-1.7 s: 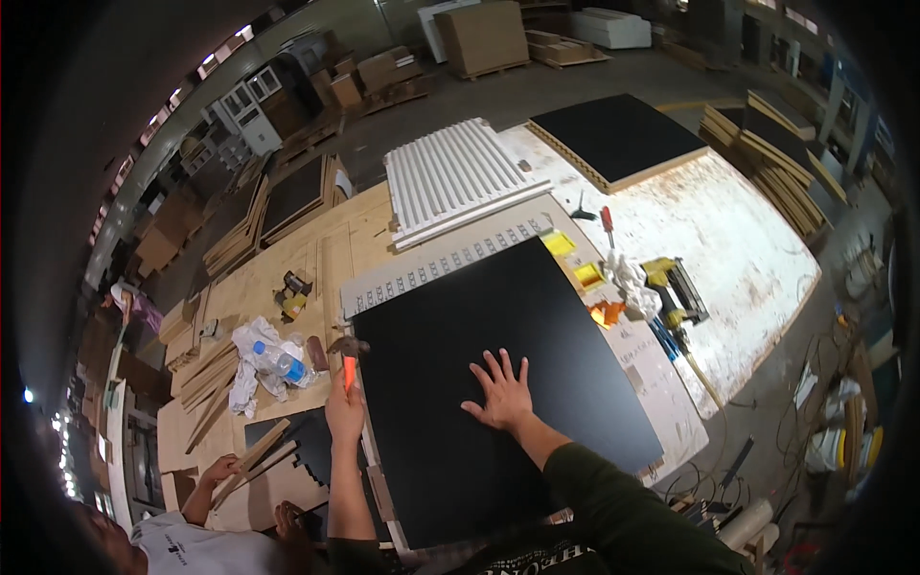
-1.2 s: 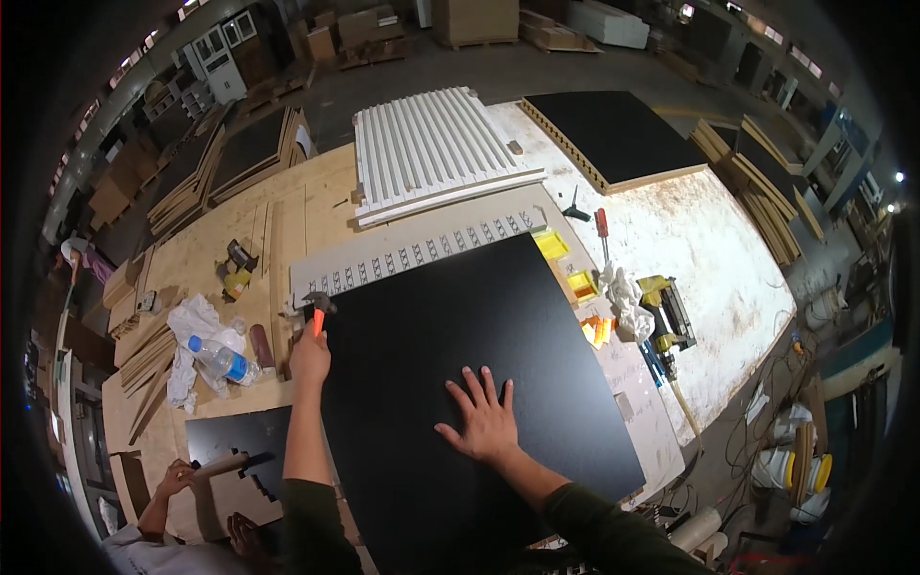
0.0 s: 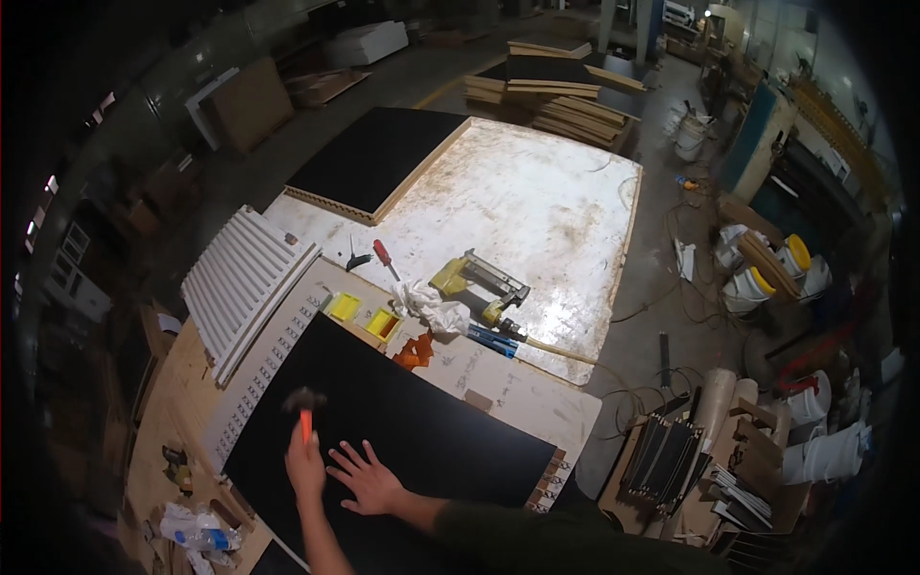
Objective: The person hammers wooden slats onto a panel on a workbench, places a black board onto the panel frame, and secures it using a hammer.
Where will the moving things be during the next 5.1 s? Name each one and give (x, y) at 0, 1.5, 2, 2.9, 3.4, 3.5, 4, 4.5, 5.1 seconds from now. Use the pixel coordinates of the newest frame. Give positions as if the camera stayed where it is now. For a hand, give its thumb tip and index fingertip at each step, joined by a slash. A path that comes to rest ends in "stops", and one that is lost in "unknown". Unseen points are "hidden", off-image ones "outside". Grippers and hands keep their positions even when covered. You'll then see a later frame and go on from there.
claw hammer with orange and black handle: (306, 427) (484, 460) (492, 412) (411, 365) (466, 373) (482, 387) (454, 505) outside outside
left hand: (311, 439)/(300, 424) (495, 467)/(480, 458) (517, 404)/(511, 401) (443, 363)/(425, 369) (470, 381)/(462, 363) (488, 395)/(478, 382) (468, 509)/(451, 503) outside outside
right hand: (346, 502)/(330, 467) (534, 460)/(522, 449) (535, 465)/(517, 452) (535, 464)/(519, 455) (537, 464)/(520, 453) (541, 465)/(521, 454) (554, 454)/(526, 449) (552, 453)/(522, 446) (543, 464)/(514, 461)

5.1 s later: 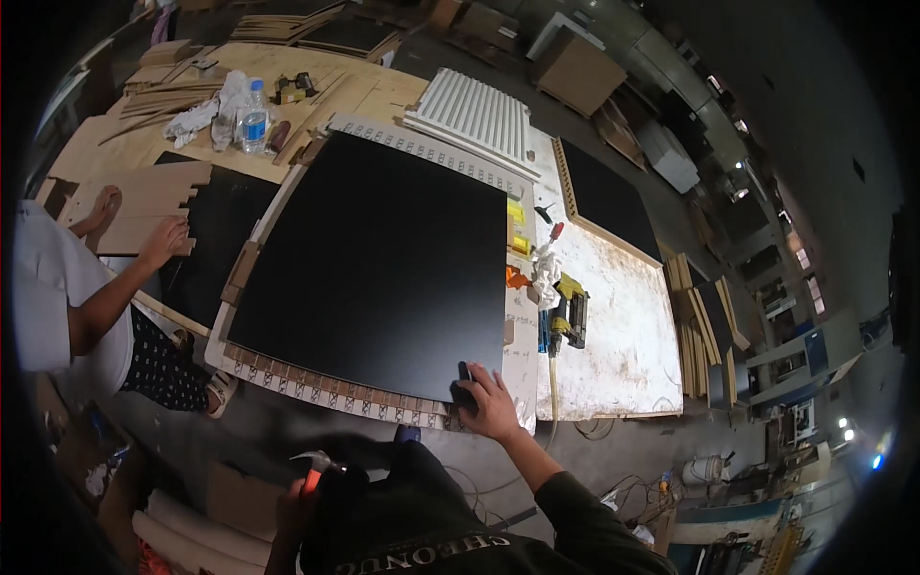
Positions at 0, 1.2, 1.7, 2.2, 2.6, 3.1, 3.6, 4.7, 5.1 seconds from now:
claw hammer with orange and black handle: (309, 486) (310, 486) (313, 494) (310, 491) (308, 489) (305, 487) (307, 485) (312, 512) (315, 512)
left hand: (316, 493)/(309, 486) (309, 484)/(310, 490) (321, 494)/(316, 500) (319, 486)/(317, 492) (312, 481)/(314, 490) (308, 483)/(313, 494) (307, 484)/(313, 494) (325, 514)/(319, 519) (329, 516)/(320, 519)
right hand: (465, 408)/(463, 380) (426, 393)/(416, 364) (407, 390)/(394, 360) (389, 386)/(373, 355) (371, 380)/(357, 346) (354, 375)/(336, 341) (336, 370)/(320, 334) (293, 351)/(277, 309) unknown

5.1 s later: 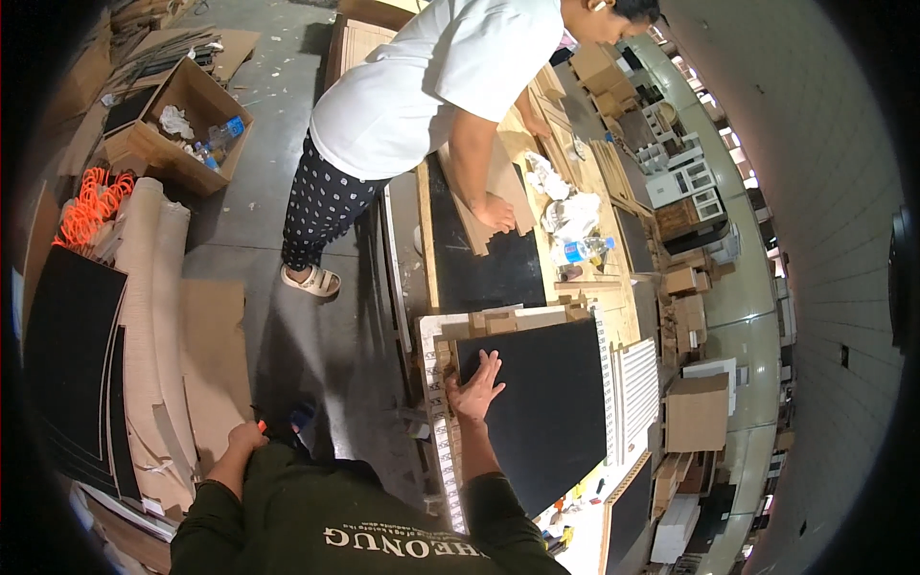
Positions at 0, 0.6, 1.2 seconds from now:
claw hammer with orange and black handle: (260, 427) (269, 435) (279, 453)
left hand: (266, 443)/(253, 432) (276, 450)/(263, 441) (289, 462)/(274, 459)

